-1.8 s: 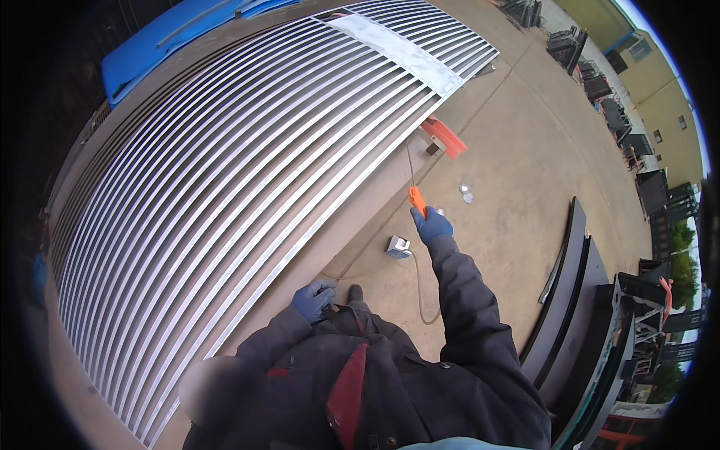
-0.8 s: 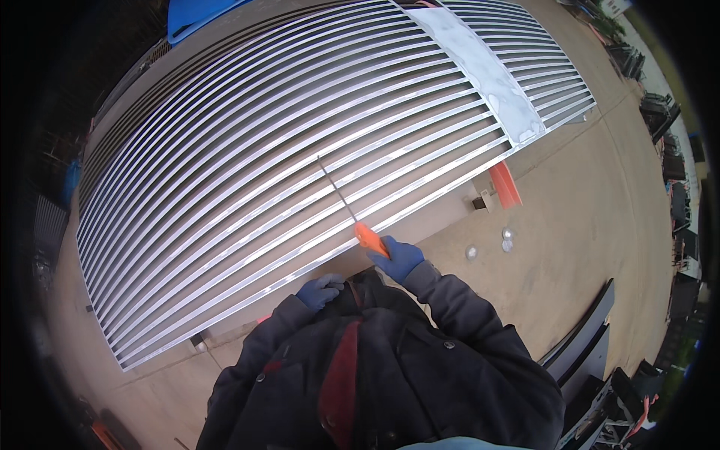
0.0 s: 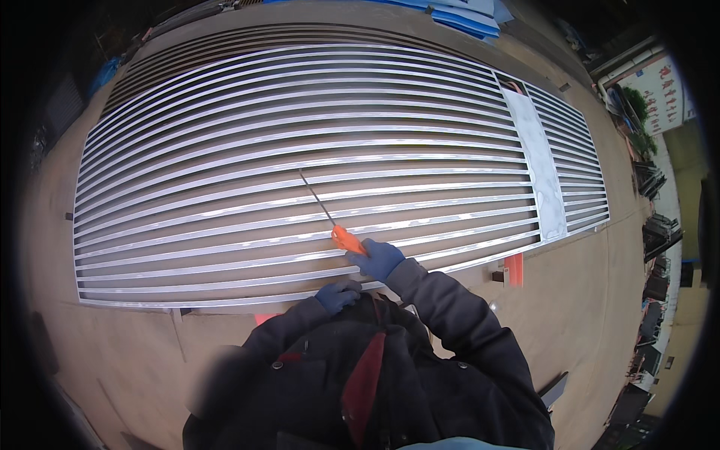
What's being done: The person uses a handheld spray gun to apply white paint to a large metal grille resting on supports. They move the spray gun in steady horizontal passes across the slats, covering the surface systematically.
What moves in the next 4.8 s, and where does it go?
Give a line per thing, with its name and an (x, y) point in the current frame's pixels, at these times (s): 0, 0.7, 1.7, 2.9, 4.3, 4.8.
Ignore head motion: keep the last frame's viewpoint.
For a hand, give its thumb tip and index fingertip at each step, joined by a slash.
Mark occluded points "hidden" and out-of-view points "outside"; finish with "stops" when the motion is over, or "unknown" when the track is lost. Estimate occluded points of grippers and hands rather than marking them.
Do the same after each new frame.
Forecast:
orange spray gun with long nozzle: (348, 241) (367, 213) (320, 84) (231, 89) (461, 89) (423, 79)
tan air hose: (440, 313) (436, 287) (376, 196) (297, 196) (456, 210) (465, 186)
left hand: (353, 295)/(358, 290) (352, 278)/(355, 273) (302, 250)/(282, 234) (307, 253)/(287, 238) unknown
right hand: (356, 256)/(369, 250) (370, 227)/(379, 232) (320, 94)/(325, 109) (227, 95)/(233, 111) (454, 91)/(456, 106) (426, 89)/(424, 103)

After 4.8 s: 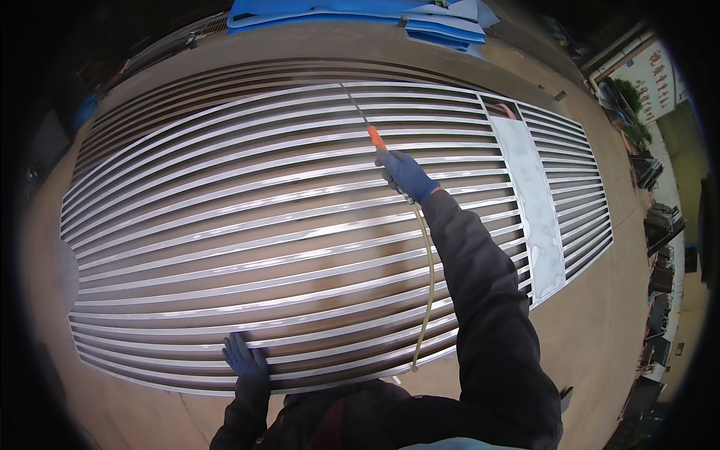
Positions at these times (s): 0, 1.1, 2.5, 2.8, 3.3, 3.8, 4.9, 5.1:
orange spray gun with long nozzle: (377, 138) (252, 275) (157, 222) (126, 241) (135, 209) (218, 192) (404, 155) (434, 166)
tan air hose: (432, 283) (334, 370) (224, 323) (216, 320) (211, 318) (267, 339) (413, 313) (441, 312)
left hand: (254, 350)/(237, 334) (254, 267)/(275, 258) (159, 222)/(168, 213) (135, 234)/(139, 233) (146, 205)/(148, 207) (229, 196)/(239, 195) (419, 170)/(420, 173) (446, 179)/(447, 182)
right hand: (380, 155)/(381, 170) (282, 324)/(298, 278) (293, 391)/(291, 384) (293, 388)/(292, 378) (283, 395)/(279, 379) (338, 407)/(337, 398) (414, 398)/(413, 389) (423, 396)/(421, 390)

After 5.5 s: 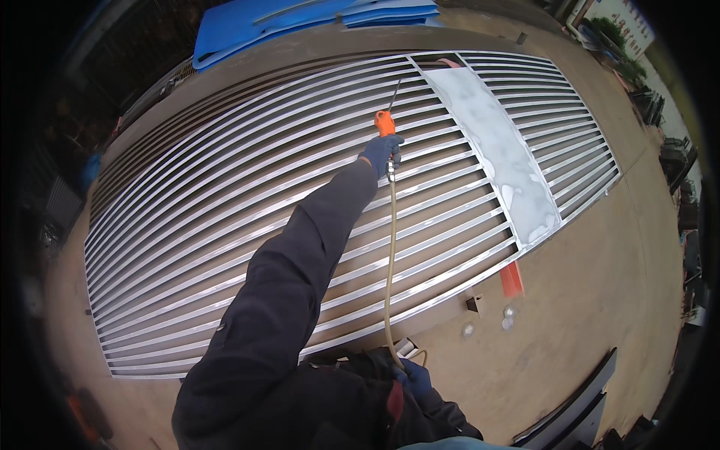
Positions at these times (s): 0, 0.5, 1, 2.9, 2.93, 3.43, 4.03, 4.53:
orange spray gun with long nozzle: (385, 125) (175, 240) (205, 232) (387, 135) (367, 139) (208, 239) (356, 162) (173, 271)
tan air hose: (390, 270) (283, 293) (298, 303) (418, 284) (414, 285) (312, 315) (359, 321) (290, 325)
left hand: (398, 139)/(399, 142) (191, 228)/(193, 235) (218, 227)/(218, 232) (409, 151)/(409, 154) (386, 152)/(386, 155) (222, 232)/(223, 237) (362, 174)/(368, 176) (186, 260)/(187, 266)
right hand: (395, 370)/(395, 360) (358, 352)/(357, 342) (353, 371)/(353, 363) (429, 368)/(425, 360) (427, 367)/(422, 360) (385, 366)/(384, 352) (402, 379)/(404, 368) (381, 370)/(379, 354)

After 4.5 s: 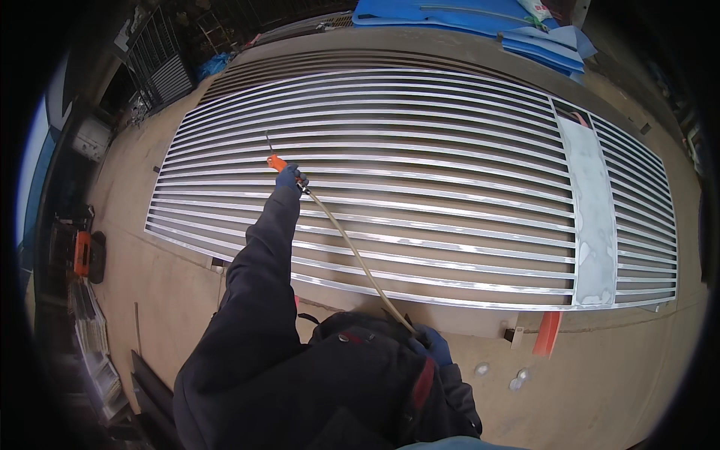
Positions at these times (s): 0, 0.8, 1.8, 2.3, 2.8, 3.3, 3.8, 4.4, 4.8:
orange spray gun with long nozzle: (278, 164) (324, 148) (512, 157) (504, 156) (298, 177) (374, 168) (506, 179) (302, 186) (385, 194)
tan air hose: (360, 259) (362, 274) (466, 295) (460, 294) (378, 290) (434, 298) (454, 305) (382, 300) (414, 325)
left hand: (295, 162)/(293, 167) (339, 156)/(340, 158) (516, 174)/(516, 177) (509, 174)/(509, 176) (317, 179)/(316, 183) (395, 178)/(392, 183) (510, 196)/(510, 200) (325, 188)/(321, 192) (403, 208)/(403, 211)
right hand: (412, 341)/(417, 327) (417, 353)/(424, 344) (430, 388)/(437, 380) (447, 382)/(452, 376) (445, 354)/(449, 345) (459, 384)/(462, 379) (446, 389)/(448, 384) (442, 364)/(446, 359) (456, 389)/(457, 383)

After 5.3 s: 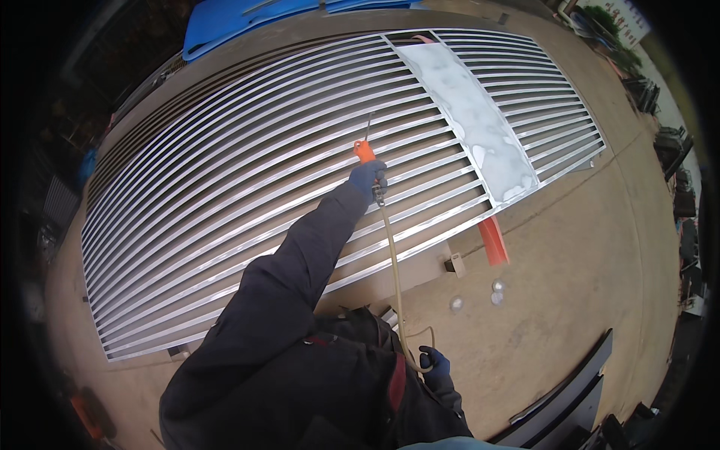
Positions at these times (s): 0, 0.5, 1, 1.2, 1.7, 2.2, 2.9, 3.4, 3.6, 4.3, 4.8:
orange spray gun with long nozzle: (364, 152) (347, 139) (371, 120) (393, 118) (391, 147) (414, 170) (406, 180) (271, 181) (177, 252) (155, 277) (152, 303)
tan air hose: (398, 295) (383, 283) (387, 273) (381, 267) (381, 294) (364, 306) (350, 316) (339, 312) (302, 313) (267, 318) (253, 354)
left hand: (383, 164)/(380, 168) (366, 151)/(365, 154) (383, 131)/(383, 135) (403, 132)/(404, 136) (405, 162)/(406, 165) (421, 190)/(413, 193) (413, 203)/(412, 208) (288, 192)/(291, 194) (193, 244)/(195, 247) (168, 267)/(169, 269) (165, 297)/(167, 300)
right hand: (423, 356)/(422, 350) (420, 352)/(420, 347) (414, 348)/(414, 342) (413, 350)/(414, 345) (416, 354)/(416, 349) (418, 358)/(418, 352) (418, 356)/(419, 350) (421, 344)/(421, 337) (405, 334)/(402, 323) (368, 344)/(365, 331) (356, 367)/(354, 356)

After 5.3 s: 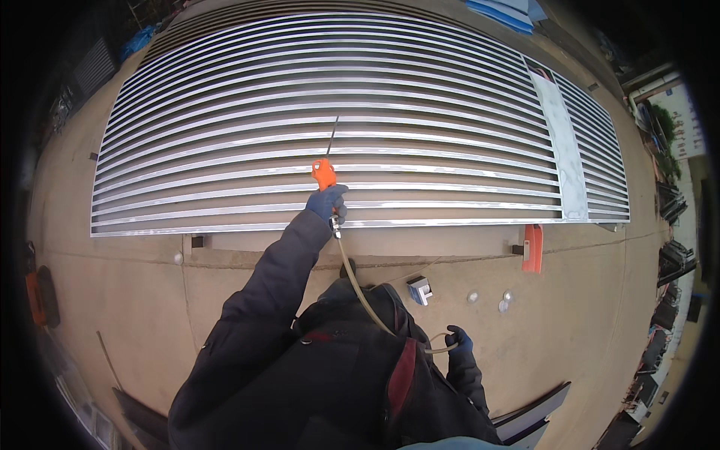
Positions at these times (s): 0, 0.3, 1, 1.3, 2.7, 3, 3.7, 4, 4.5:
orange spray gun with long nozzle: (324, 174) (399, 161) (342, 170) (297, 197) (549, 272) (570, 264) (588, 253) (595, 235) (604, 248)
tan air hose: (366, 304) (393, 305) (415, 303) (393, 309) (500, 348) (518, 345) (544, 323) (561, 317) (574, 314)
left hand: (341, 188)/(346, 190) (412, 177)/(414, 180) (363, 174)/(360, 182) (323, 195)/(321, 203) (550, 281)/(545, 287) (570, 275)/(568, 274) (588, 262)/(586, 263) (595, 249)/(593, 250) (604, 256)/(602, 256)
right hand: (447, 337)/(449, 329) (436, 358)/(437, 353) (450, 361)/(451, 356) (443, 353)/(444, 347) (482, 387)/(484, 382) (495, 382)/(497, 378) (524, 361)/(526, 356) (542, 356)/(544, 351) (559, 344)/(558, 341)

